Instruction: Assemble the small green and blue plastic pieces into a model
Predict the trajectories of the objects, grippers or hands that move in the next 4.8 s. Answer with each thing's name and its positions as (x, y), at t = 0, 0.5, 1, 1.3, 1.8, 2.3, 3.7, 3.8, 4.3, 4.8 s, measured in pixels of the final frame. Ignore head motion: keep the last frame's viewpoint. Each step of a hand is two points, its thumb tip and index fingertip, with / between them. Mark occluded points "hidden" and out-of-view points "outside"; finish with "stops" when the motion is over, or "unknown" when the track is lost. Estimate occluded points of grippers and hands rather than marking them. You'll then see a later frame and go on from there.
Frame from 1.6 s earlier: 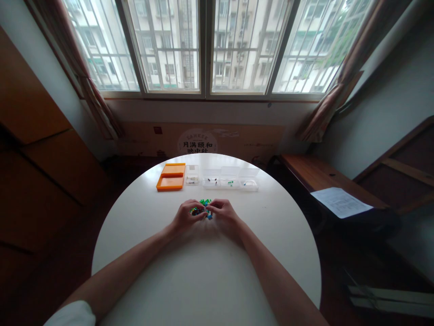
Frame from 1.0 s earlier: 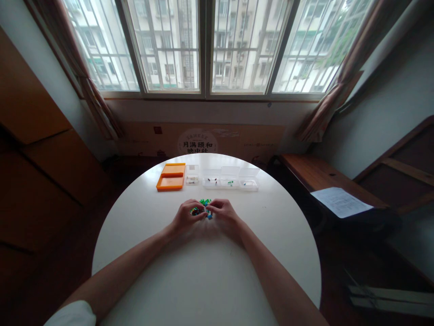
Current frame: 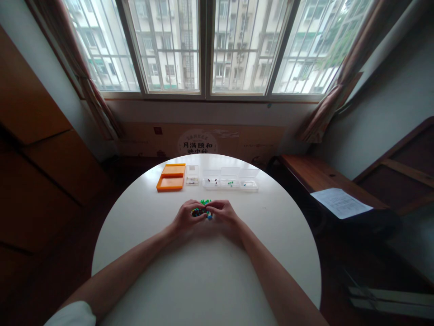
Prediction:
small dark plastic piece: (206, 208) (206, 208) (206, 208) (206, 208) (206, 208) (206, 207) (206, 206) (207, 206) (219, 194) (216, 188)
left hand: (206, 214)/(207, 209) (206, 213)/(208, 207) (205, 212)/(207, 206) (205, 211)/(206, 209) (203, 208)/(204, 207) (201, 206)/(201, 205) (202, 208)/(202, 207) (203, 208)/(202, 209) (202, 206)/(201, 208) (201, 204)/(201, 208)
right hand: (207, 209)/(205, 207) (208, 210)/(205, 206) (208, 209)/(205, 206) (208, 209)/(206, 205) (208, 209)/(207, 206) (209, 208)/(208, 206) (209, 208)/(207, 206) (209, 208)/(208, 206) (220, 196)/(221, 195) unknown

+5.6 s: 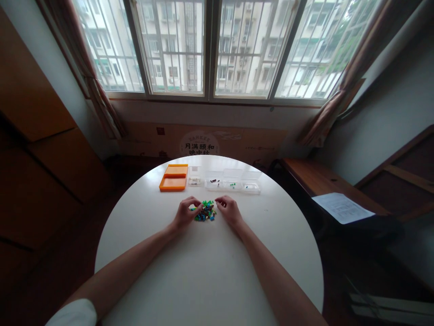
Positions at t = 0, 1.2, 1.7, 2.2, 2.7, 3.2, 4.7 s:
right hand: (217, 203)/(214, 202) (209, 208)/(210, 205) (209, 210)/(209, 207) stops

